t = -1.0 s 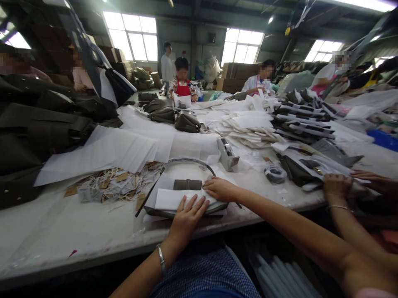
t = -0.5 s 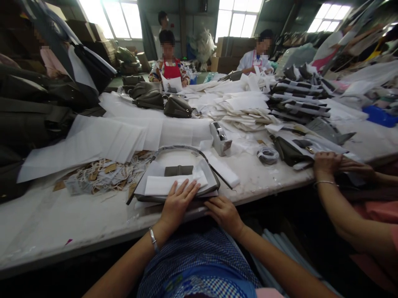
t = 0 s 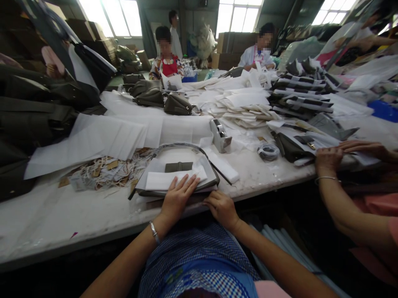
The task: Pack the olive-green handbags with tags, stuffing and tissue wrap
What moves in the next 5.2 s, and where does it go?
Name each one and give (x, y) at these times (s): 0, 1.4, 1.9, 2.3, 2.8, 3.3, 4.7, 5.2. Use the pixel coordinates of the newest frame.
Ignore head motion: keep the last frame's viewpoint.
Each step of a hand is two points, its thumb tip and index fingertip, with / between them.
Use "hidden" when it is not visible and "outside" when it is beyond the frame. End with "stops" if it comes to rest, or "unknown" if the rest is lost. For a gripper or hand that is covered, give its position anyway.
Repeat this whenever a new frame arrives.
translucent wrapping strip: (201, 177) (194, 144) (194, 147) (193, 149) (193, 153) (196, 168) (202, 178) (198, 170)
left hand: (184, 192)/(199, 179) (191, 189)/(199, 179) (184, 199)/(190, 192) (183, 195)/(187, 187) (191, 189)/(199, 178) (189, 188)/(197, 180) (194, 194)/(202, 185) (193, 193)/(201, 182)
right hand: (204, 202)/(204, 204) (192, 146)/(192, 144) unknown

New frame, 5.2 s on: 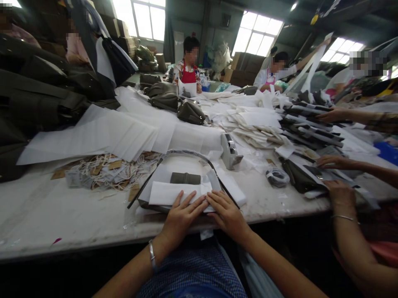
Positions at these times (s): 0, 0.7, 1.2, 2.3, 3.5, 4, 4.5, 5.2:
translucent wrapping strip: (207, 187) (208, 195) (211, 237) (208, 201) (208, 192) stops
left hand: (198, 212)/(209, 202) (201, 215)/(208, 204) (199, 215)/(209, 205) (200, 213)/(204, 209) (201, 210)/(207, 204) stops
right hand: (211, 211)/(205, 197) (212, 233)/(203, 229) (218, 248)/(206, 249) (205, 193)/(204, 195) (235, 150)/(233, 149) (234, 142)/(233, 148) (252, 156)/(247, 161) (250, 165)/(250, 171)

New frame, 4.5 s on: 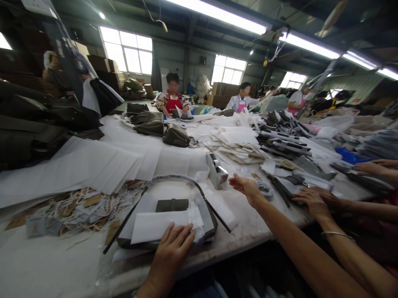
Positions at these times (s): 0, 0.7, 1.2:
right hand: (234, 174)/(231, 180) (236, 182)/(236, 188) (237, 180)/(237, 184)

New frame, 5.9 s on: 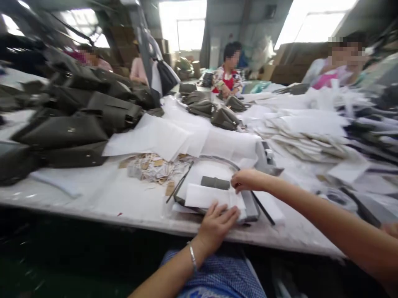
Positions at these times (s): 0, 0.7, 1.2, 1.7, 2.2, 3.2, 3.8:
olive-green handbag with white foam wrap: (215, 195) (215, 195) (215, 195) (215, 195) (215, 195) (216, 193) (218, 187)
translucent wrapping strip: (237, 202) (239, 201) (239, 201) (239, 202) (239, 203) (240, 198) (241, 190)
left hand: (234, 226)/(242, 217) (235, 226)/(243, 216) (235, 226)/(243, 215) (235, 226)/(244, 216) (233, 226)/(243, 217) (218, 222)/(230, 215) (200, 207)/(212, 199)

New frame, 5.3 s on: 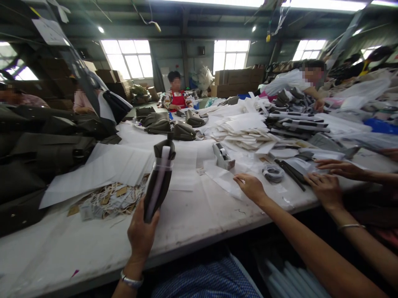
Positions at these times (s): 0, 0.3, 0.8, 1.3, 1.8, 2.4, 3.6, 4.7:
olive-green handbag with white foam wrap: (159, 180) (159, 181) (162, 181) (164, 182) (164, 183) (167, 175) (204, 208) (206, 206)
translucent wrapping strip: (162, 165) (162, 165) (165, 165) (166, 167) (166, 168) (172, 158) (220, 205) (220, 200)
translucent wrapping strip: (221, 178) (222, 165) (200, 221) (205, 211) (205, 212) (198, 224) (183, 185) hidden
left hand: (156, 208)/(141, 196) (156, 208)/(142, 195) (156, 209)/(142, 196) (156, 210)/(143, 196) (155, 210)/(142, 196) (156, 204)/(146, 189) (197, 238)/(207, 227) (198, 238)/(206, 226)
right hand: (235, 178)/(233, 180) (232, 162)/(229, 163) (199, 230)/(197, 221) (198, 184)/(200, 170) (191, 188)/(186, 175) (178, 210)/(180, 194) (177, 184)/(181, 184) unknown

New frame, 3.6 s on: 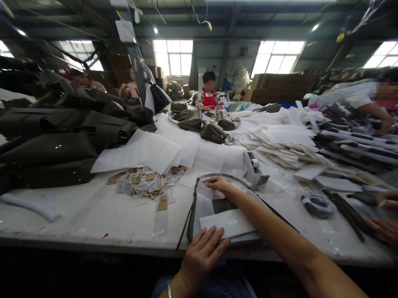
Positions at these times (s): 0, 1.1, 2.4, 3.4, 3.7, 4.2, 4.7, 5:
olive-green handbag with white foam wrap: (227, 219) (229, 217) (229, 217) (229, 217) (229, 217) (229, 217) (233, 214) (234, 214)
translucent wrapping strip: (252, 223) (255, 219) (255, 219) (255, 219) (255, 219) (255, 219) (257, 218) (257, 217)
translucent wrapping strip: (207, 187) hidden (204, 178) (203, 177) (203, 187) (209, 214) (210, 218) (211, 221)
left hand: (217, 249)/(229, 241) (218, 249)/(228, 240) (218, 246)/(228, 238) (218, 247)/(228, 238) (217, 247)/(228, 238) (213, 248)/(220, 238) (210, 247)/(210, 234) (211, 246)/(218, 233)

